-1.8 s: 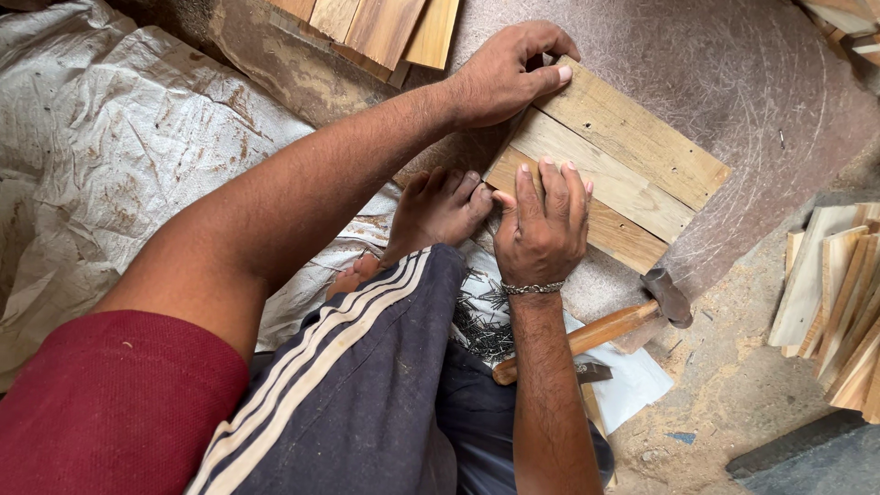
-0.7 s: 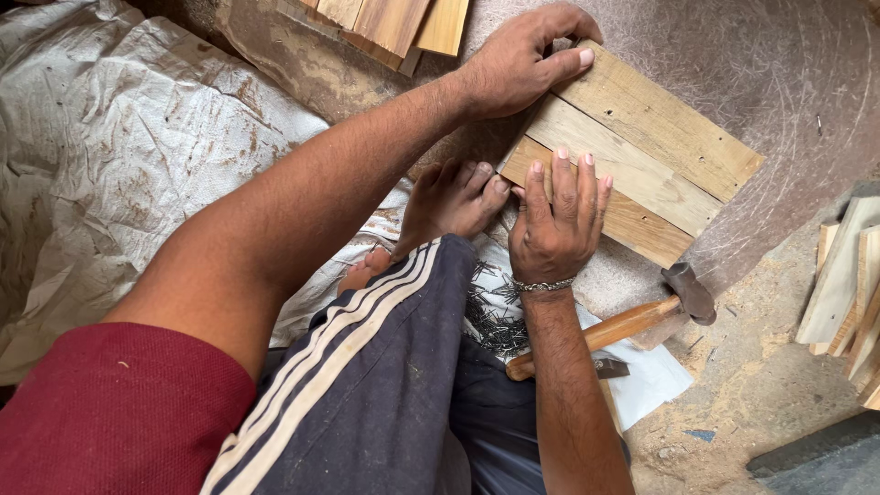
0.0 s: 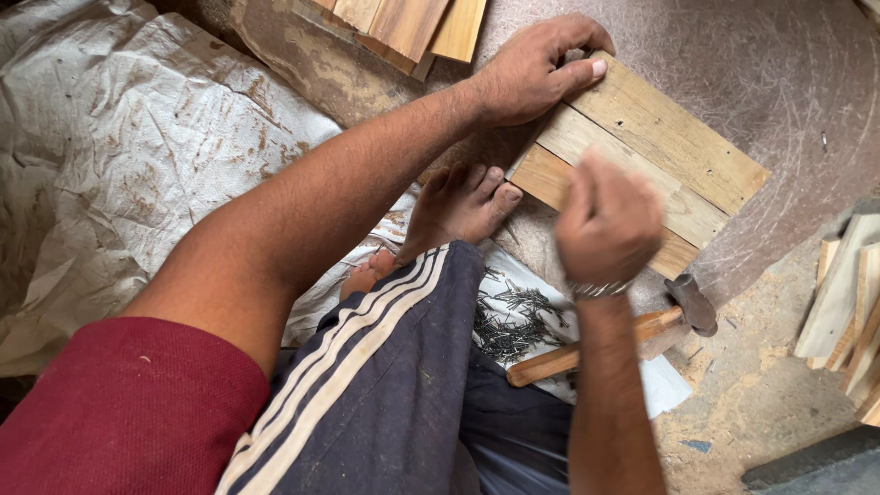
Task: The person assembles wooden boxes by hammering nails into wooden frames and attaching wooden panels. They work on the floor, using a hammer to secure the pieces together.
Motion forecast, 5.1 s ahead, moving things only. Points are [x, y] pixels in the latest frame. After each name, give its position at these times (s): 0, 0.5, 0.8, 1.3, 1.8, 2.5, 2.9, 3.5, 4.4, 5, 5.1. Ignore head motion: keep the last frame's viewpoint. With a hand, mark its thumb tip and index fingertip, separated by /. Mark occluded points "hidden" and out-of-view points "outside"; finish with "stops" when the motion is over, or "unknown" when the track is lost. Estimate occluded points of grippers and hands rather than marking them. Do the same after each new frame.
wooden slatted box: [638, 165] [636, 165] [639, 164] [632, 166] [631, 165] [631, 163] [635, 158] [678, 138] [651, 119] [628, 124] [630, 114]
large ball-peen hammer: [635, 331] [635, 331] [635, 331] [635, 331] [635, 331] [635, 331] [635, 331] [635, 331] [635, 331] [618, 334] [627, 341]
left hand: [603, 65]/[605, 51] [601, 68]/[605, 50] [599, 69]/[602, 51] [602, 69]/[605, 53] [599, 72]/[604, 51] [604, 69]/[607, 51] [605, 75]/[616, 36] [568, 155]/[568, 101] [660, 237]/[704, 173] [651, 192]/[662, 152] [647, 193]/[666, 148]
right hand: [574, 166]/[585, 151] [600, 103]/[630, 72] [599, 103]/[633, 70] [587, 114]/[616, 76] [594, 112]/[618, 59] [601, 111]/[628, 47] [671, 237]/[764, 239] [685, 217]/[748, 227] [647, 240]/[770, 197] [573, 334]/[581, 333] [580, 344]/[585, 329]

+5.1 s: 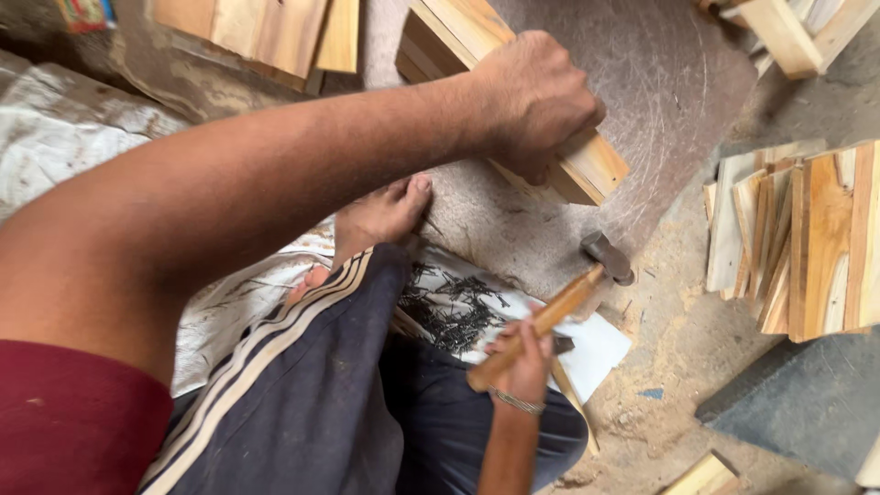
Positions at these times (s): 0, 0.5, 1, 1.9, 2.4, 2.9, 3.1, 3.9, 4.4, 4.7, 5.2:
wooden slatted box: [512, 99] [513, 88] [512, 91] [527, 95] [500, 117] [475, 133] [478, 131] [477, 132] [476, 116] stops
large ball-peen hammer: [561, 307] [693, 309] [619, 285] [555, 288] stops
left hand: [541, 166]/[547, 124] [535, 175]/[545, 117] [534, 157]/[548, 119] [581, 147]/[578, 103] [553, 131]/[546, 90] [532, 144]/[522, 103] [533, 143]/[521, 103] [532, 146]/[519, 105] [539, 145]/[535, 69] [536, 148]/[521, 69] [536, 151]/[523, 70]
right hand: [525, 320]/[528, 306] [593, 357]/[671, 338] [562, 341]/[625, 315] [518, 315]/[562, 301] [518, 244]/[572, 223] [483, 207]/[547, 200] [485, 202]/[548, 200] [494, 204]/[546, 200] [532, 201]/[547, 191] [579, 132]/[580, 128] [574, 116]/[589, 99]

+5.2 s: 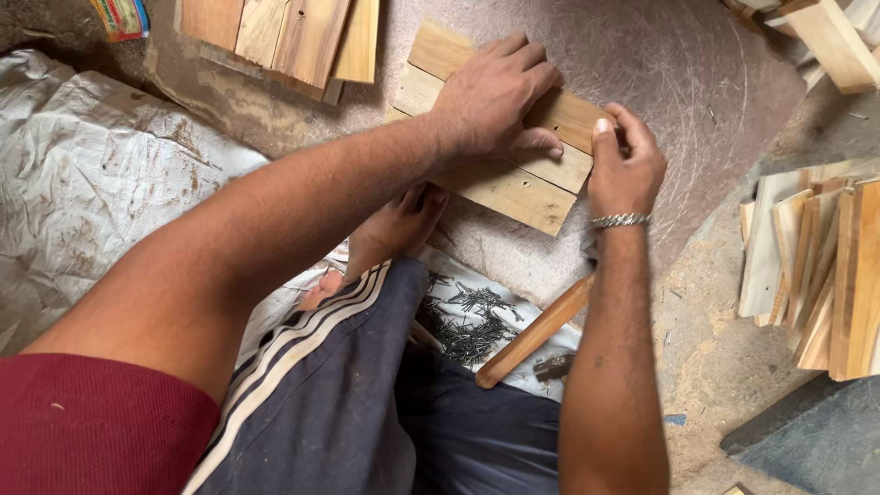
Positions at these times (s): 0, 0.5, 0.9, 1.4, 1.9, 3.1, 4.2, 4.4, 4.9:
large ball-peen hammer: [567, 307] [567, 307] [567, 307] [567, 307] [567, 307] [567, 307] [599, 276] [620, 209] [639, 184]
left hand: [557, 163]/[547, 80] [558, 161]/[562, 60] [466, 220]/[456, 192] [441, 213]/[425, 192] [440, 210]/[441, 176] [573, 92]/[574, 77] [577, 98]/[593, 66] [573, 97]/[600, 28] [572, 98]/[598, 18]
right hand: [600, 128]/[616, 110] [560, 125]/[581, 102] [560, 116]/[581, 102] [561, 116]/[589, 108] [559, 119]/[584, 109] [565, 133]/[584, 107] [545, 323]/[597, 306] [563, 276]/[624, 247] [572, 256]/[633, 225]

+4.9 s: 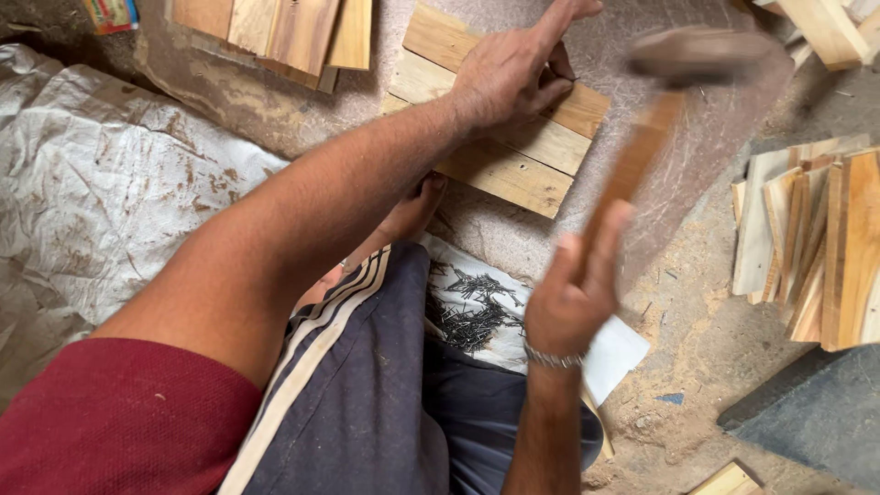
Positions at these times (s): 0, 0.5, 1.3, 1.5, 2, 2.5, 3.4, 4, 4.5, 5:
wooden slatted box: [495, 111] [495, 111] [495, 111] [495, 111] [495, 111] [495, 111] [513, 119] [506, 122] stops
large ball-peen hammer: [637, 158] [764, 216] [662, 180] [630, 245] [587, 286] [579, 286] [553, 303] [553, 303] [587, 294] [557, 136]
left hand: [565, 83]/[589, 1] [550, 61]/outside [553, 62]/[574, 9] [552, 61]/[573, 15] [468, 36]/[458, 22] [434, 205]/[444, 178] [474, 69]/[472, 69] [503, 34]/[504, 22] [501, 35]/[501, 25] [498, 39]/outside
right hand: [570, 237]/[630, 203] [620, 259]/[693, 260] [573, 248]/[636, 231] [565, 285]/[627, 271] [547, 312]/[582, 293] [542, 305]/[581, 290] [518, 59]/[519, 43] [577, 222]/[612, 210] [559, 329]/[549, 302] [527, 253]/[576, 210]

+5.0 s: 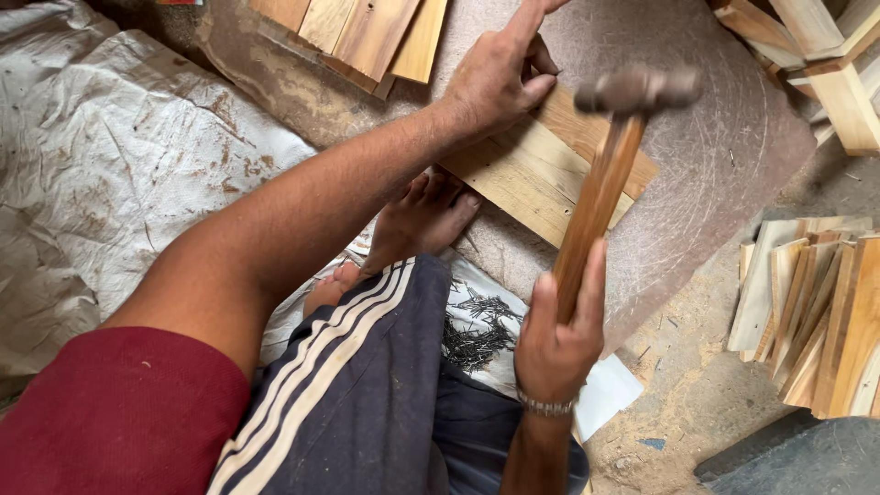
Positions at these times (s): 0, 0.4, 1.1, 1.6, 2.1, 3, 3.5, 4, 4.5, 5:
wooden slatted box: [545, 151] [545, 151] [545, 151] [545, 151] [548, 152] [541, 150] [528, 170] [535, 168] stops
large ball-peen hammer: [606, 179] [597, 146] [780, 216] [598, 213] [586, 329] [600, 326] [611, 325] [571, 331] stops
small cross-peen hammer: [565, 401] [565, 401] [565, 401] [565, 401] [565, 401] [565, 401] [565, 401] [560, 409] [656, 395] [593, 281]
left hand: [546, 74]/outside [545, 75]/outside [525, 68]/outside [529, 64]/[545, 5] [555, 189]/[619, 105] [503, 235]/[621, 149] [485, 219]/[557, 168] unknown
right hand: [550, 284]/[605, 249] [555, 248]/[602, 211] [651, 275]/[746, 266] [545, 283]/[603, 262] [528, 352]/[563, 339] [523, 335]/[559, 324] [514, 336]/[549, 328] [546, 398]/[564, 396] [668, 386]/[668, 376] [630, 269]/[607, 255]

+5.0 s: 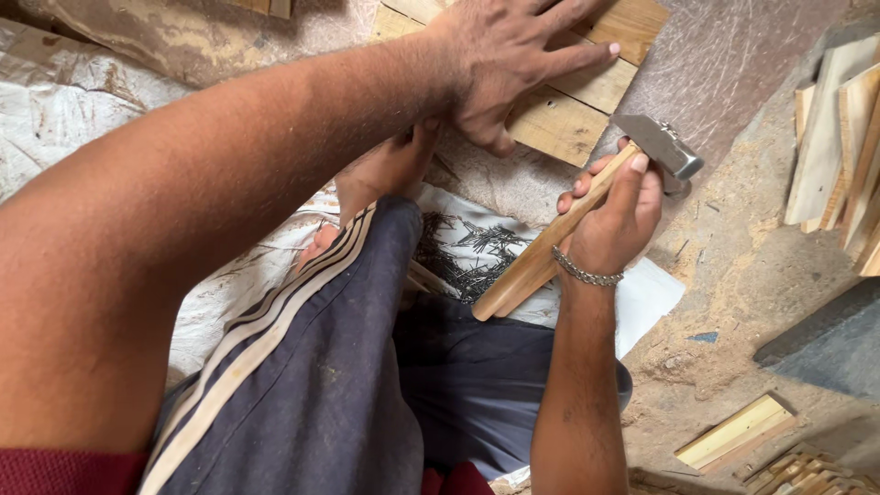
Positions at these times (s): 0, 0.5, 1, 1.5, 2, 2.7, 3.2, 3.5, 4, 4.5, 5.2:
large ball-peen hammer: [571, 250] [571, 250] [571, 250] [571, 250] [571, 250] [571, 250] [571, 250] [597, 223] [713, 290] [678, 235] [667, 237]
left hand: [496, 144]/[612, 50] [496, 148]/[611, 52] [499, 149]/[609, 48] [515, 152]/[622, 53] [528, 160]/[630, 53] [457, 174]/[459, 129] [400, 154]/[404, 125] [415, 179]/[424, 113] [406, 153]/[425, 116] [402, 168]/[417, 126] [413, 147]/[426, 117]
right hand: [647, 158]/[617, 146] [629, 156]/[611, 149] [616, 149]/[619, 148] [609, 145]/[623, 147] [604, 143]/[616, 147] [587, 153]/[626, 148] [600, 171]/[628, 174] [573, 239]/[600, 240] [642, 291]/[669, 279] [631, 273]/[654, 271] [626, 276]/[651, 273]

